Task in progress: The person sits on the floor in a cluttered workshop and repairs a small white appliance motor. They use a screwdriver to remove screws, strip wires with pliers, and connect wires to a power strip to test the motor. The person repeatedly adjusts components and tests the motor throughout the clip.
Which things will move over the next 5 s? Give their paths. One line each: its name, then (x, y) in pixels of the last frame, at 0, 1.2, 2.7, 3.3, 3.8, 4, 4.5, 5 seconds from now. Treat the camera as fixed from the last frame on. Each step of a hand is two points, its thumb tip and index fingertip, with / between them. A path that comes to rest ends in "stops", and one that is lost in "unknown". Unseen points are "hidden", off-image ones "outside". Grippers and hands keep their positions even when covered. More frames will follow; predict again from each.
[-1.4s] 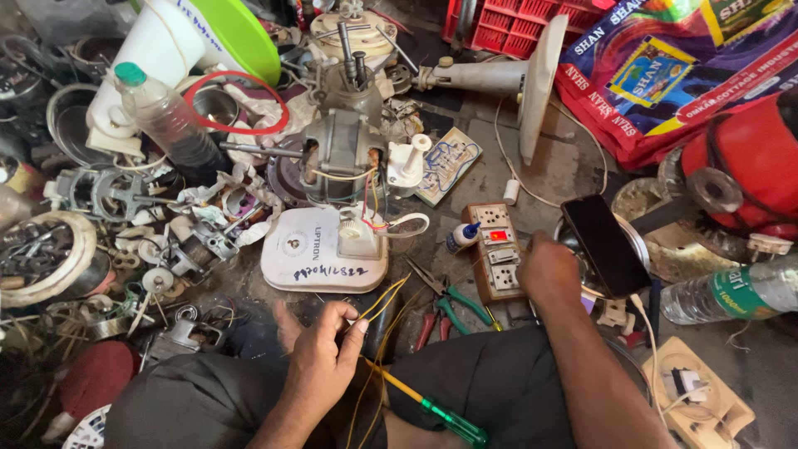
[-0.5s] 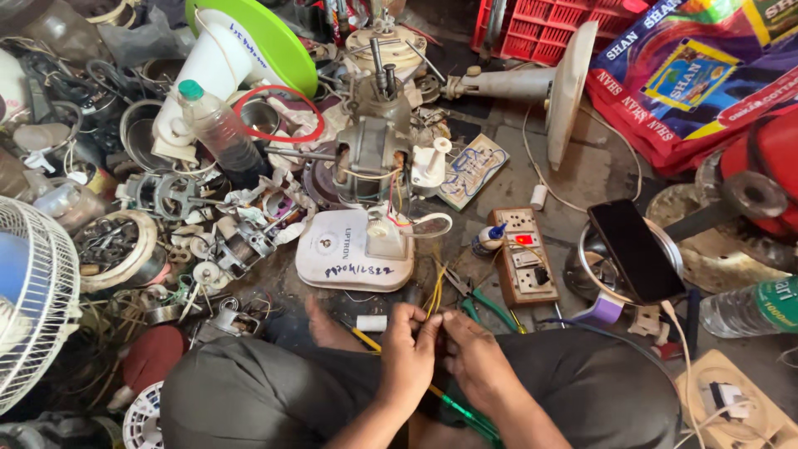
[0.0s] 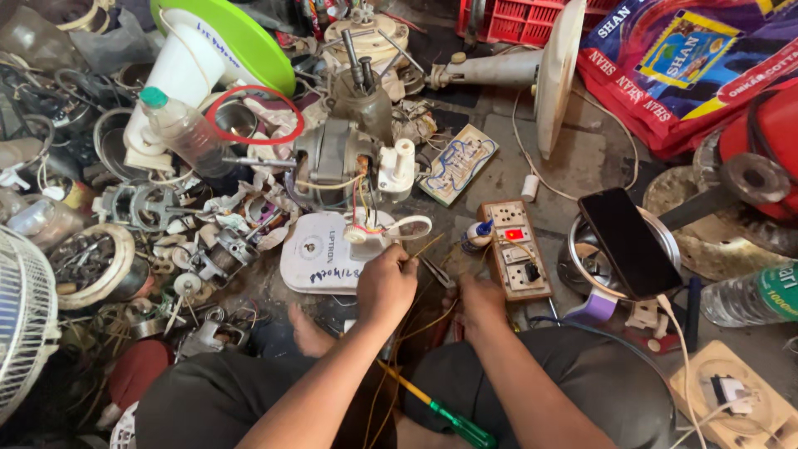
left hand: (414, 262)/(405, 264) (422, 263)/(422, 258) (418, 265)/(417, 262) stops
right hand: (459, 275)/(458, 281) (453, 269)/(450, 277) (449, 269)/(444, 274) stops

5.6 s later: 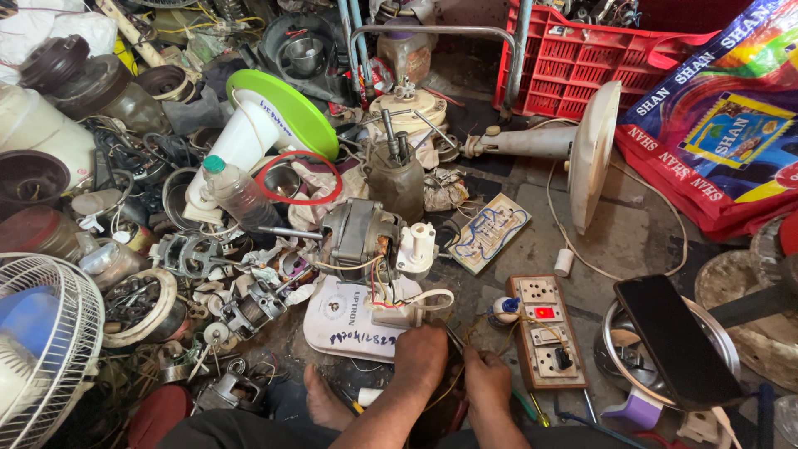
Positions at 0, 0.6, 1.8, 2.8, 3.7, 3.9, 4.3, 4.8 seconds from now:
white table fan base with exposed motor: (365, 267) (365, 267) (365, 267) (365, 267) (374, 288) (375, 288) (368, 277) (368, 277)
yellow test wires: (455, 372) (456, 372) (428, 359) (230, 384) (231, 400) (229, 406) (378, 425) (452, 377)
left hand: (435, 343)/(435, 340) (434, 344)/(436, 339) (421, 385)/(417, 380) (218, 371)/(217, 366) (218, 382)/(222, 373) (217, 388)/(222, 380) (378, 447)/(377, 438) (438, 352)/(432, 351)
right hand: (467, 346)/(462, 355) (468, 347)/(463, 355) (437, 395)/(438, 400) (410, 306)/(388, 265) (400, 309)/(405, 286) (399, 307)/(402, 272) outside (481, 371)/(482, 364)

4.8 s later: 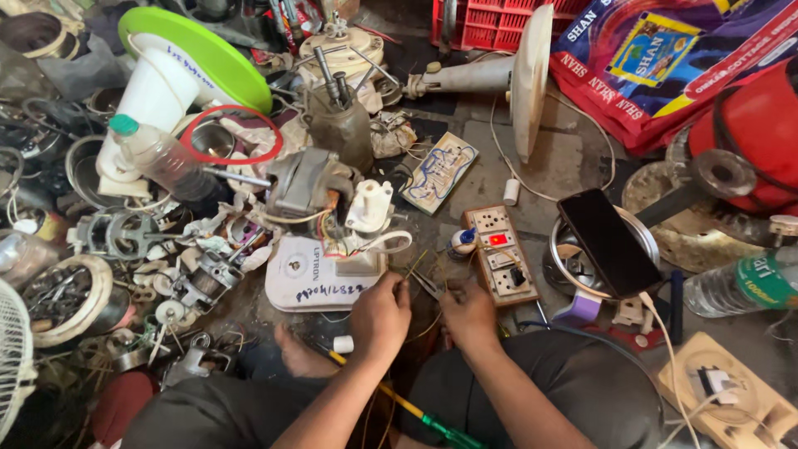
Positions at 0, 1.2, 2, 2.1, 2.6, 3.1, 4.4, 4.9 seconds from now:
left hand: (405, 284)/(399, 285) (403, 275)/(405, 270) stops

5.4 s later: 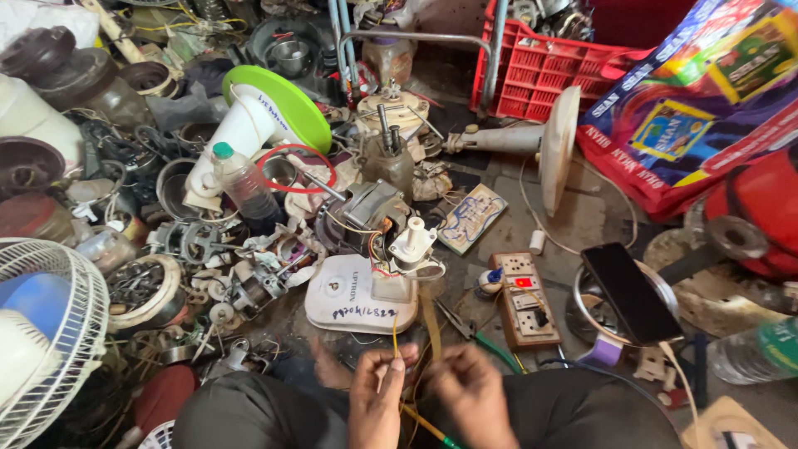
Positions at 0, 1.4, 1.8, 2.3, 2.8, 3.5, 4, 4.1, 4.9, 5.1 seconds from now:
white table fan base with exposed motor: (372, 243) (372, 243) (372, 243) (370, 252) (349, 254) (252, 270) (241, 275) stops
yellow test wires: (414, 347) (304, 363) (304, 363) (304, 363) hidden hidden hidden hidden hidden hidden
left hand: (398, 363)/(400, 358) (224, 309)/(192, 295) (307, 218)/(313, 203) (356, 199)/(357, 185) (273, 183)/(296, 179) (128, 214)/(168, 193) (143, 215)/(181, 200) (146, 214)/(187, 199) (146, 214)/(186, 198) (145, 214)/(180, 199)
right hand: (437, 367)/(442, 357) (513, 328)/(531, 302) (419, 302)/(434, 264) (402, 309)/(408, 293) (357, 268)/(368, 231) (270, 262)/(268, 237) (215, 248)/(219, 238) (217, 246)/(221, 238) (227, 242)/(232, 237) (231, 247)/(231, 237)

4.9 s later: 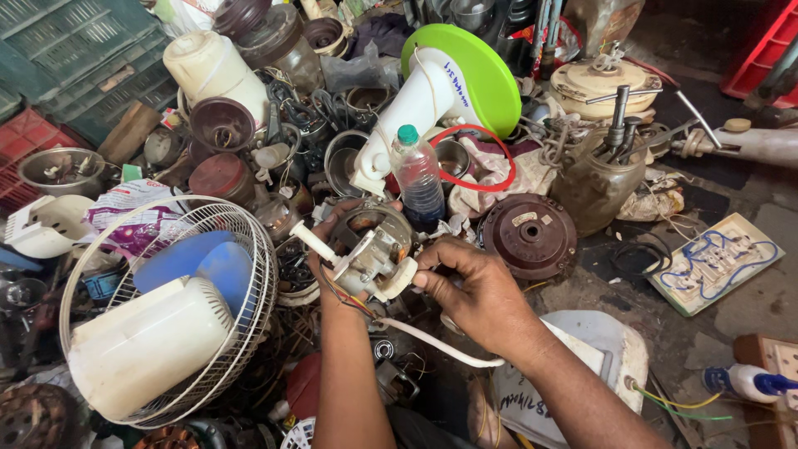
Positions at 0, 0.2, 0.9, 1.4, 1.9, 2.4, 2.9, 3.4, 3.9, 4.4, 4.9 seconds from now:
white table fan base with exposed motor: (401, 284) (403, 283) (423, 274) (435, 276) (436, 276) (433, 275) (436, 275) (442, 274) (441, 274) (436, 272) (405, 274)
left hand: (326, 219)/(367, 203) (325, 218)/(360, 203) (331, 214)/(362, 200) (349, 207)/(374, 199) (350, 211)/(375, 199) (355, 215)/(376, 200) (351, 208)/(379, 197) (350, 201)/(376, 188) (349, 201)/(380, 194) (349, 211)/(375, 200) (302, 220)/(343, 204)
right hand: (415, 282)/(420, 274) (419, 288)/(420, 274) (422, 284)/(424, 274) (436, 288)/(433, 278) (434, 287)/(430, 275) (427, 293)/(425, 273) (431, 294)/(432, 277) (429, 292)/(432, 280) (429, 293)/(432, 277) (423, 291)/(426, 277) (482, 279)/(484, 265)

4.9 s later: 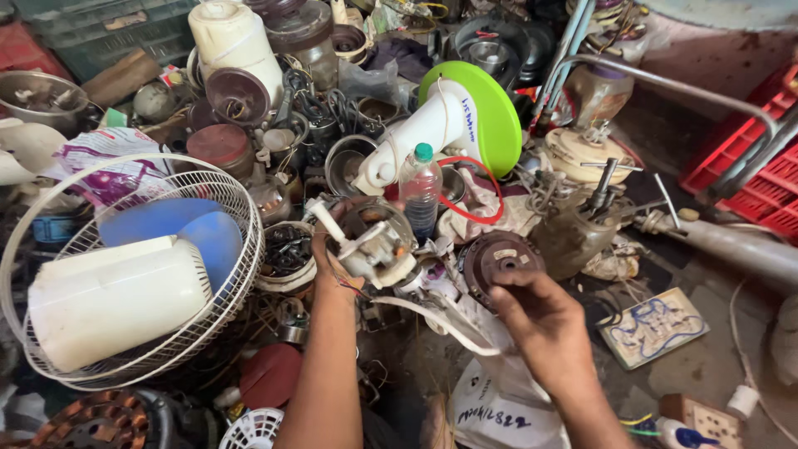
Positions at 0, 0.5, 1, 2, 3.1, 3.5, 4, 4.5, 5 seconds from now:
white table fan base with exposed motor: (409, 281) (403, 279) (405, 280) (408, 278) (408, 279) (409, 278) (410, 278) (434, 304) (429, 310)
left hand: (331, 208)/(373, 201) (337, 209)/(376, 202) (344, 208)/(384, 202) (346, 206)/(386, 200) (348, 207)/(388, 200) (348, 206)/(388, 200) (348, 204)/(387, 197) (356, 213)/(390, 206) (352, 216)/(384, 206)
right hand: (496, 295)/(498, 283) (420, 285)/(418, 272) (425, 282)/(422, 273) (428, 281)/(425, 276) (429, 281)/(424, 277) (428, 281)/(424, 274) (431, 279)/(426, 276) (674, 386)/(671, 378) outside

